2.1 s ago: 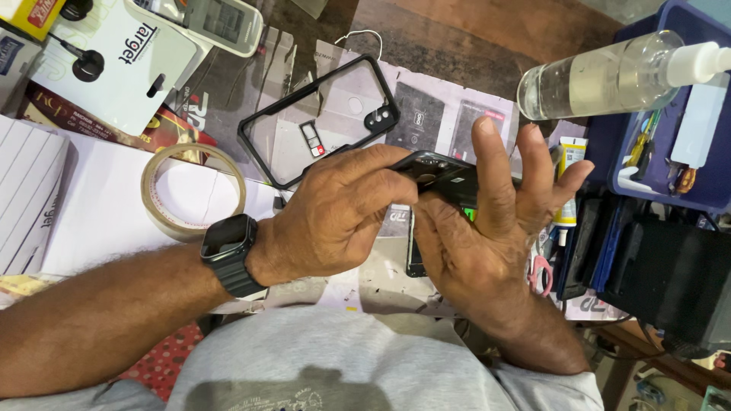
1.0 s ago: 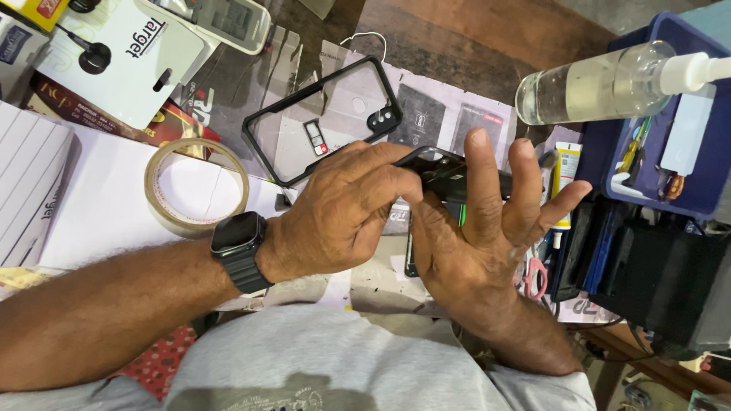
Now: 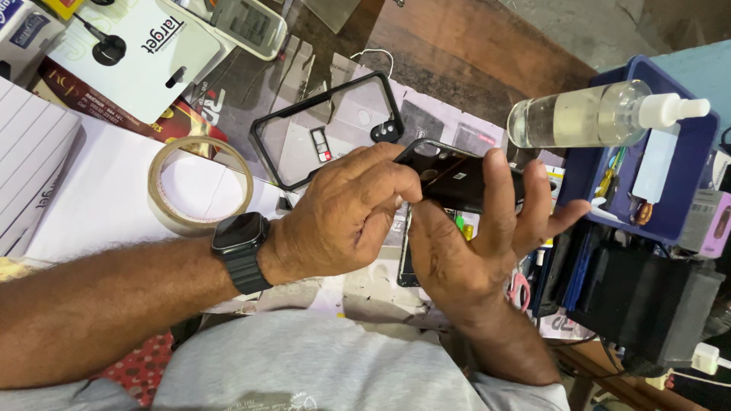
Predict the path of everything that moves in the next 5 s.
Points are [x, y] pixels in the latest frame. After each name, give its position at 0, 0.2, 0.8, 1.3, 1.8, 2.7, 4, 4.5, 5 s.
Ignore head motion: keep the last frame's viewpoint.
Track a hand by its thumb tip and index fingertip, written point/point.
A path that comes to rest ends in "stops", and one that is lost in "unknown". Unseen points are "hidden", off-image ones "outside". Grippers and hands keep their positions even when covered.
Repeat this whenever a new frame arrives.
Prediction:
dark blue-grey phone back cover: [469, 179] [468, 184] [461, 190] [458, 186] [457, 186] [455, 187] [466, 190] stops
left hand: [383, 198]/[410, 189] [380, 202]/[410, 194] [384, 204]/[413, 191] [386, 203]/[417, 192] [386, 210]/[415, 198] [388, 206]/[410, 195] [383, 204]/[406, 199] [387, 202]/[404, 202] [390, 200]/[408, 198]
right hand: [419, 207]/[414, 207] [413, 208]/[421, 208] [417, 204]/[425, 206] [417, 200]/[420, 198] [420, 209]/[419, 199] [418, 207]/[406, 199] [415, 213]/[414, 222] [417, 214]/[418, 222] [418, 212]/[421, 218]

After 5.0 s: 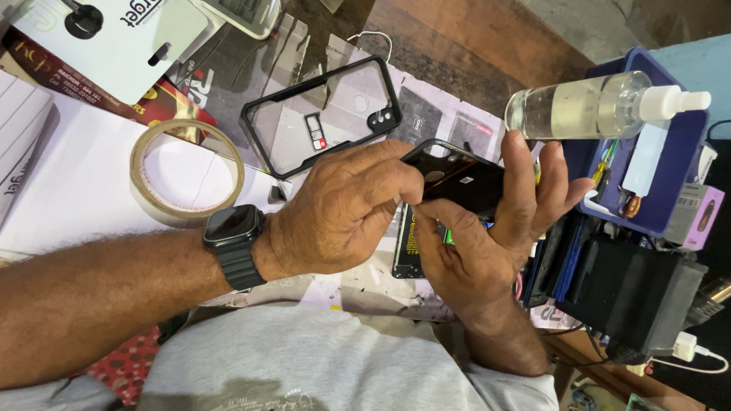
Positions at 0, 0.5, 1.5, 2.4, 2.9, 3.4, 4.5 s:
dark blue-grey phone back cover: [472, 184] [470, 185] [467, 184] [469, 179] [496, 137] [498, 193] [488, 153]
left hand: [390, 195]/[411, 193] [387, 197]/[409, 197] [377, 199]/[414, 192] [383, 193]/[407, 180] [389, 161]/[413, 155] [439, 224]/[419, 221] [407, 156]/[419, 158]
right hand: [418, 207]/[421, 213] [411, 206]/[413, 218] [410, 203]/[411, 214] [440, 212]/[448, 211] [446, 199]/[423, 166] [491, 150]/[453, 127] [486, 158]/[439, 151]

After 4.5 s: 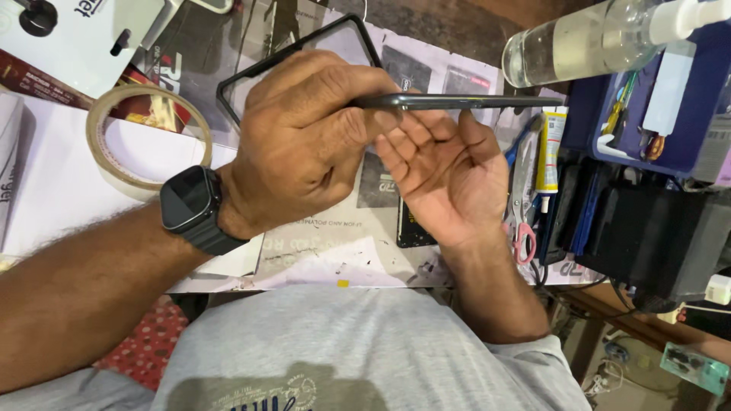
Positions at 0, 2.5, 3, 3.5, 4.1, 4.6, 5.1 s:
dark blue-grey phone back cover: [457, 102] hidden hidden [422, 91] [433, 129] [432, 130] [445, 142]
left hand: [373, 116]/[383, 116] [324, 120]/[317, 140] unknown
right hand: [471, 113]/[418, 110] [546, 115]/[467, 94] [567, 108]/[488, 107] [534, 127]/[443, 119] [504, 163]/[455, 125] [516, 149]/[462, 121] [486, 194]/[474, 144]

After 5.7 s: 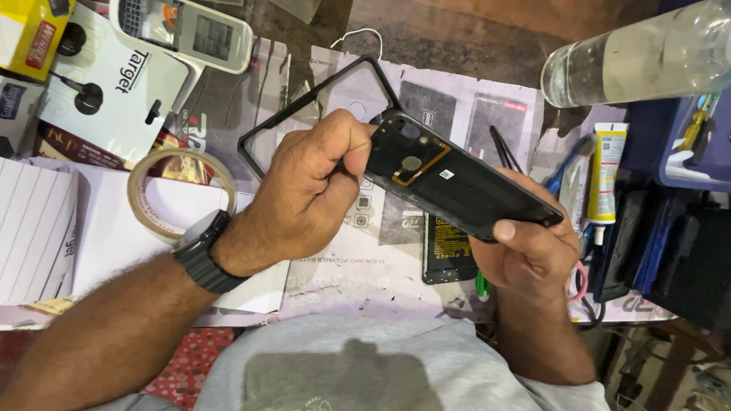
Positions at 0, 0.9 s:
dark blue-grey phone back cover: [459, 180] [438, 176]
left hand: [347, 167]/[350, 169] [391, 216]/[399, 152]
right hand: [509, 235]/[492, 179] [486, 178]/[463, 151]

